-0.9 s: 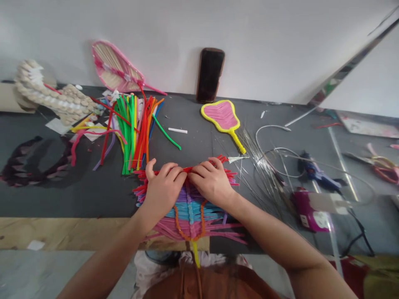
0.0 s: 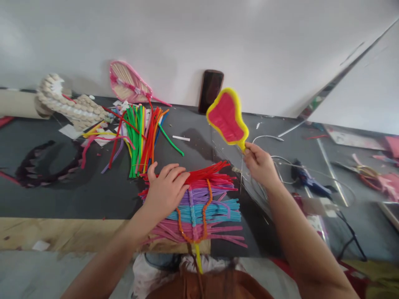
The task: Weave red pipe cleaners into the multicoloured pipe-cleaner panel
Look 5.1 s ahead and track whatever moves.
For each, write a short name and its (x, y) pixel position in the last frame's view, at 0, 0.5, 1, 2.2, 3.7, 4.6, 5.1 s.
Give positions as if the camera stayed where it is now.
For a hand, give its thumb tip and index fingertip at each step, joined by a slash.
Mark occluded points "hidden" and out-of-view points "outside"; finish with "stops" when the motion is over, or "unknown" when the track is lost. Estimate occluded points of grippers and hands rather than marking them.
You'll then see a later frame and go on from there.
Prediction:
multicoloured pipe-cleaner panel: (192, 206) (192, 216) (192, 216) (191, 209) (190, 214) (194, 211) (193, 213)
yellow-rimmed pink fan: (227, 118) (186, 151) (186, 154) (228, 148) stops
left hand: (186, 182)/(191, 176) (182, 158)/(155, 135) (182, 166)/(151, 139) (189, 190)/(190, 180) (192, 182)/(195, 187) (192, 194)/(193, 189) (199, 194)/(195, 188)
right hand: (243, 150)/(238, 146) (221, 182)/(214, 182) (218, 186)/(210, 184) (204, 201)/(192, 199) (198, 188)/(197, 189) (211, 184)/(209, 187) (213, 183)/(212, 185)

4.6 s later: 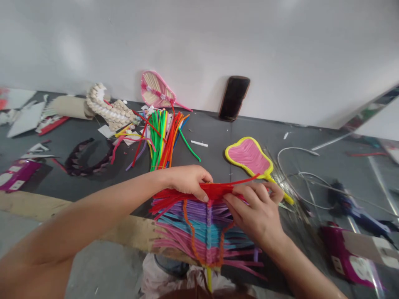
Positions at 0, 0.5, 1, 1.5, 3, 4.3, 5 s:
left hand: (207, 204)/(209, 197) (215, 205)/(210, 197) (214, 201)/(213, 198) (213, 199)/(210, 197) (200, 200)/(205, 189) (203, 205)/(204, 202) (202, 206)/(204, 205)
right hand: (229, 195)/(226, 198) (231, 195)/(229, 196) (235, 193)/(237, 197) (232, 210)/(219, 193) (215, 193)/(214, 179) (212, 190)/(211, 190) (209, 190)/(211, 194)

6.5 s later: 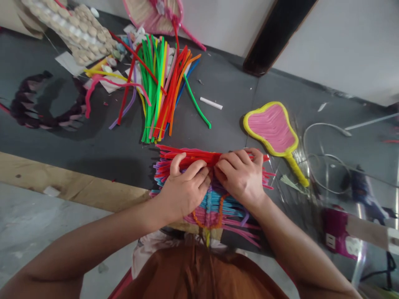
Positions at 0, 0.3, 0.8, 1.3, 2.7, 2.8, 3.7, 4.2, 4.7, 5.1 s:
multicoloured pipe-cleaner panel: (209, 193) (210, 193) (209, 193) (209, 194) (209, 193) (210, 193) (208, 194) (209, 193) (210, 188) (210, 206)
left hand: (207, 180)/(209, 178) (207, 181)/(209, 177) (207, 181)/(208, 177) (203, 183)/(211, 177) (208, 184)/(211, 162) (212, 190)/(208, 159) (211, 200)/(209, 162) (213, 203)/(208, 162) (184, 215)/(182, 180) (189, 239)/(194, 217)
right hand: (217, 163)/(219, 167) (220, 163)/(220, 165) (222, 164)/(219, 165) (228, 166)/(220, 162) (216, 171)/(215, 154) (213, 174)/(215, 155) (223, 178)/(219, 163) (202, 190)/(213, 157) (222, 159)/(215, 149) (213, 178)/(218, 175)

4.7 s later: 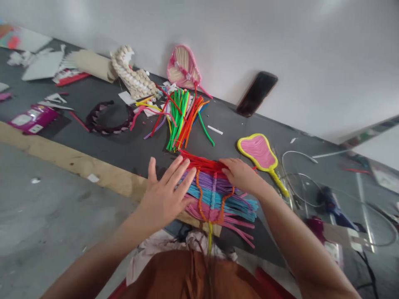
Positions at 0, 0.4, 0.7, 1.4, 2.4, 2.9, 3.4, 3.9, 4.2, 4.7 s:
multicoloured pipe-cleaner panel: (213, 191) (214, 198) (227, 183) (232, 230) (208, 175) (209, 173) (207, 174) (204, 174) (202, 175) (208, 185)
left hand: (197, 197)/(197, 172) (195, 227)/(202, 205) (162, 218)/(130, 180) (176, 205)/(201, 200) (171, 191)/(199, 187) (172, 186)/(206, 186) (176, 190)/(200, 185) (170, 190)/(195, 185) (168, 191)/(194, 185) (173, 206)/(198, 198)
right hand: (223, 167)/(218, 160) (217, 174)/(221, 176) (287, 178)/(268, 167) (308, 201)/(279, 181) (242, 179)/(231, 174) (241, 182)/(229, 172) (238, 183)/(229, 168) (231, 185)/(224, 169) (226, 189)/(220, 170) (229, 164)/(223, 166)

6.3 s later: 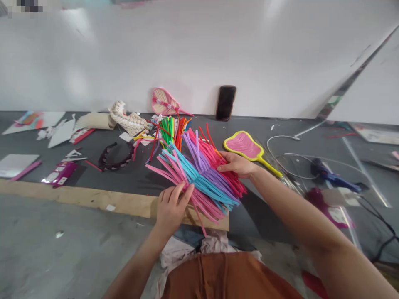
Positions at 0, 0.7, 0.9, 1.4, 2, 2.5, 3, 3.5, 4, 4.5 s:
multicoloured pipe-cleaner panel: (199, 174) (203, 180) (206, 183) (210, 190) (212, 173) (212, 188) (213, 192) (212, 192) (215, 190) (214, 190)
left hand: (182, 195)/(192, 186) (185, 193)/(193, 178) (186, 196)/(195, 183) (190, 200)/(201, 189) (212, 191)/(208, 193) (215, 247)/(213, 252) (213, 186)/(206, 165) (199, 163)/(196, 155) (176, 148)/(174, 147) (174, 145)/(173, 146)
right hand: (216, 170)/(209, 158) (237, 151)/(218, 159) (240, 155)/(222, 161) (236, 171)/(232, 163) (224, 146)/(223, 148) (216, 161)/(212, 160) (210, 199)/(211, 174) (210, 199)/(211, 175) (255, 162)/(244, 161) (248, 164)/(240, 164)

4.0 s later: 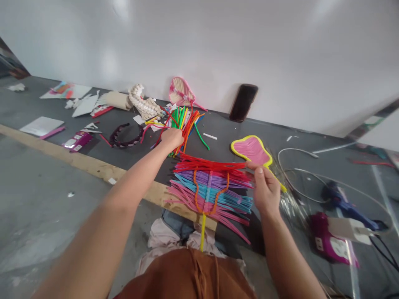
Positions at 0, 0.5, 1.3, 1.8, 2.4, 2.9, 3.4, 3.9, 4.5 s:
red pipe cleaner: hidden (182, 131) (182, 125) (169, 118) (246, 172) (266, 180) (272, 177) stops
left hand: (182, 139)/(180, 138) (181, 135)/(180, 137) (183, 134)/(178, 134) (170, 114)/(173, 119) (210, 163)/(211, 162) (209, 172)/(208, 174) stops
right hand: (257, 168)/(246, 166) (249, 169)/(242, 168) (242, 164)/(235, 162) (236, 165)/(230, 163) (230, 166)/(223, 165) (235, 175)/(230, 175) (230, 175)/(227, 176) (223, 172)/(222, 175) (222, 173)/(221, 176)

